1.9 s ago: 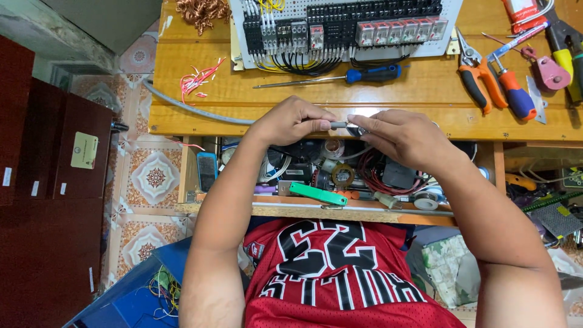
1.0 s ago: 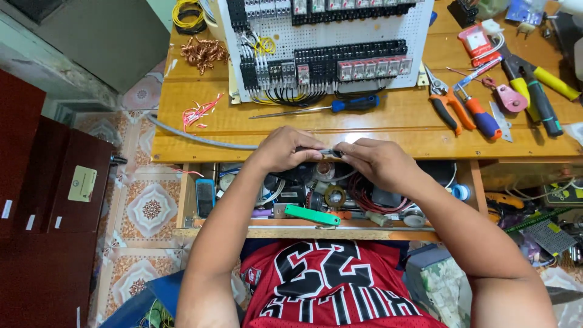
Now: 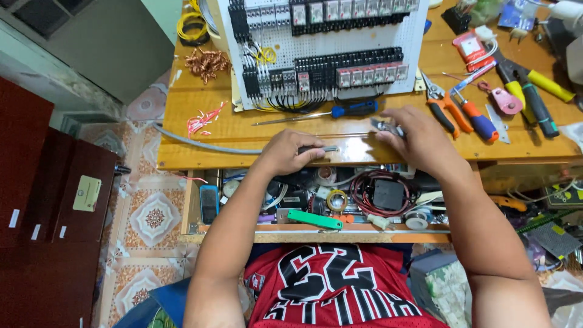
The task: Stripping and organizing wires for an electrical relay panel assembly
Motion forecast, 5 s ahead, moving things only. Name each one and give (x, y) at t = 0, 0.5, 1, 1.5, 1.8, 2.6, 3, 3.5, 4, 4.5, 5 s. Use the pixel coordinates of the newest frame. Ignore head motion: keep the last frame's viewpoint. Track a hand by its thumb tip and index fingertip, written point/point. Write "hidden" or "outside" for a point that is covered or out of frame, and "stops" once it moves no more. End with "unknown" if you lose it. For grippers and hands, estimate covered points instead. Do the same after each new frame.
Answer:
grey cable sheath: (239, 151) (242, 148) (247, 146) (250, 140) (250, 141) (247, 136) (248, 135) (250, 141) (245, 151) (245, 160) (246, 161)
silver utility knife: (394, 129) (418, 126) (406, 128) stops
bundle of multicoloured wires: hidden hidden hidden hidden hidden hidden hidden hidden (340, 155) (348, 194) (330, 176)
left hand: (323, 154)/(327, 149) (326, 156)/(327, 155) (330, 166)/(330, 164) (334, 166)/(329, 163) (338, 167)/(334, 162) (340, 156)/(340, 146) (343, 154)/(344, 149) (337, 150)/(341, 152) (342, 159)/(334, 158) (351, 197)/(341, 204) (341, 197)/(343, 202)
right hand: (378, 136)/(379, 115) (364, 141)/(364, 128) (338, 167)/(334, 162) (344, 156)/(348, 168) (347, 155)/(352, 172) (347, 146)/(344, 160) (346, 148)/(346, 163) (343, 151)/(352, 165) (346, 158)/(344, 153) (349, 201)/(353, 197) (337, 171)/(339, 180)

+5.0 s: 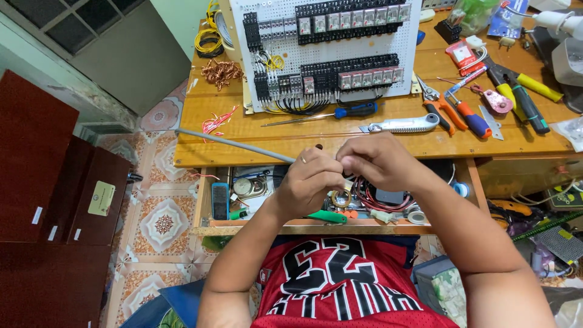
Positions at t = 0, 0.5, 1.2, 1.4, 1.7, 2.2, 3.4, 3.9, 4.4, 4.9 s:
grey cable sheath: (257, 150) (246, 142) (248, 172) (246, 176) (241, 170) (241, 166) (273, 220) (272, 217) (270, 217) (253, 253)
bundle of multicoloured wires: (332, 164) (317, 152) (313, 186) (309, 185) (301, 167) (302, 169) (312, 169) (310, 171) (317, 179) hidden
left hand: (343, 181)/(345, 186) (305, 164)/(303, 165) (330, 202)/(332, 199) (329, 203)/(331, 197) (315, 187)/(317, 182) (310, 184)/(314, 169) (315, 179)/(317, 169) (315, 185)/(310, 187) (323, 195)/(310, 200) (303, 208)/(294, 208)
right hand: (339, 159)/(341, 168) (323, 142)/(321, 145) (314, 169)/(310, 174) (308, 169)/(305, 174) (309, 175)/(307, 160) (311, 189)/(312, 181) (314, 183)/(318, 180) (319, 176)/(323, 176) (318, 188)/(326, 196) (305, 208)/(289, 184)

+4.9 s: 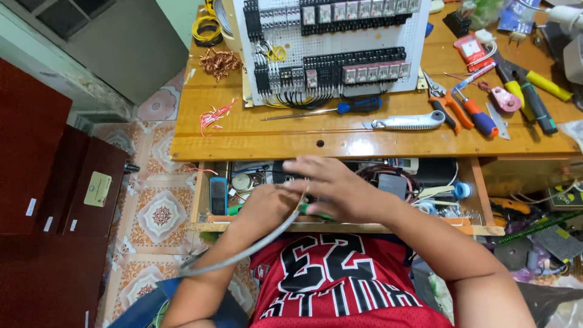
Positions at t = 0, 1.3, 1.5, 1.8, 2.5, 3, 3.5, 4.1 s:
grey cable sheath: (251, 251) (213, 256) (208, 261) (199, 263) (200, 200) (210, 198) (223, 172) (227, 189)
bundle of multicoloured wires: hidden (251, 188) (249, 189) (245, 184) (182, 172) (164, 148) (203, 126) (183, 124)
left hand: (302, 205)/(292, 205) (238, 180)/(235, 174) (230, 169)/(228, 163) (237, 165)/(241, 158) (155, 180)/(172, 148) (123, 118)/(146, 117) (109, 80)/(126, 81) (100, 62)/(130, 57)
right hand: (305, 207)/(288, 182) (260, 189)/(268, 191) (261, 189)/(269, 190) (248, 181)/(262, 191) (187, 170)/(200, 191) (173, 168)/(195, 171) (223, 132)/(241, 157) (186, 140)/(193, 150)

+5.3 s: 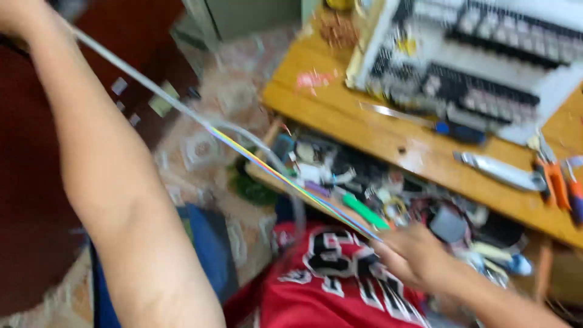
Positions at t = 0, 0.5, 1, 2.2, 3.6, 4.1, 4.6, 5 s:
grey cable sheath: hidden hidden (332, 180) (387, 197) (430, 203) (368, 271) (317, 249) (180, 153)
bundle of multicoloured wires: (296, 187) hidden hidden (500, 273) (393, 170) (402, 274) (522, 304) outside

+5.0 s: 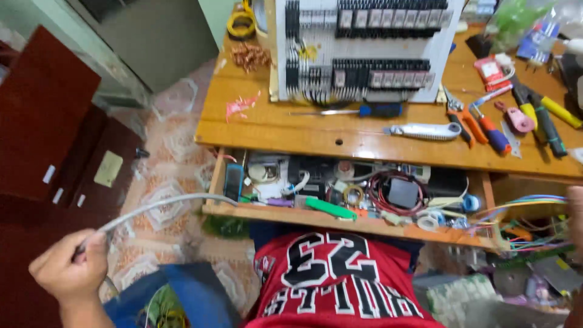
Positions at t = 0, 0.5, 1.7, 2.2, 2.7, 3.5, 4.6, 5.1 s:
grey cable sheath: (123, 219) (116, 229) (140, 189) (171, 197) (220, 158) hidden hidden hidden
bundle of multicoloured wires: (528, 208) (355, 165) (332, 176) stops
short red wire piece: (226, 157) (226, 157) (226, 157) (226, 157) (226, 157) (217, 167) hidden hidden
left hand: (97, 237)/(100, 239) (98, 240)/(107, 228) (152, 186)/(154, 188) (179, 212)/(188, 208) (224, 178)/(231, 184) (213, 171)/(210, 168) (253, 113)/(261, 102) (227, 91)/(227, 86)
right hand: (564, 193)/(563, 213) (385, 164)/(384, 161) unknown

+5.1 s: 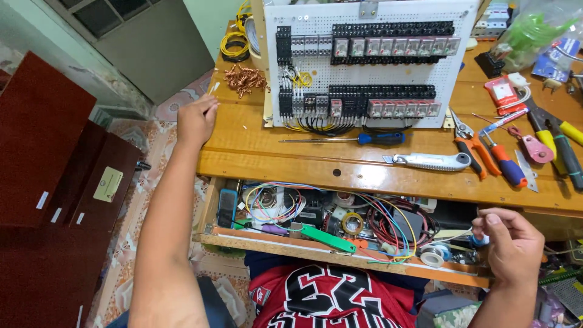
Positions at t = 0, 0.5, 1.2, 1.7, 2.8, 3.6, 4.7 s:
left hand: (216, 106)/(217, 101) (206, 86)/(207, 93) (207, 74)/(206, 77) (231, 100)/(240, 99) (249, 130)/(246, 124) (184, 95)/(184, 86) (33, 241)/(40, 224)
right hand: (490, 214)/(485, 213) (494, 215)/(490, 214) (494, 217)/(491, 216) (479, 208)/(475, 207) (468, 208)/(465, 208) (464, 212)/(465, 207) (429, 277)/(408, 275)

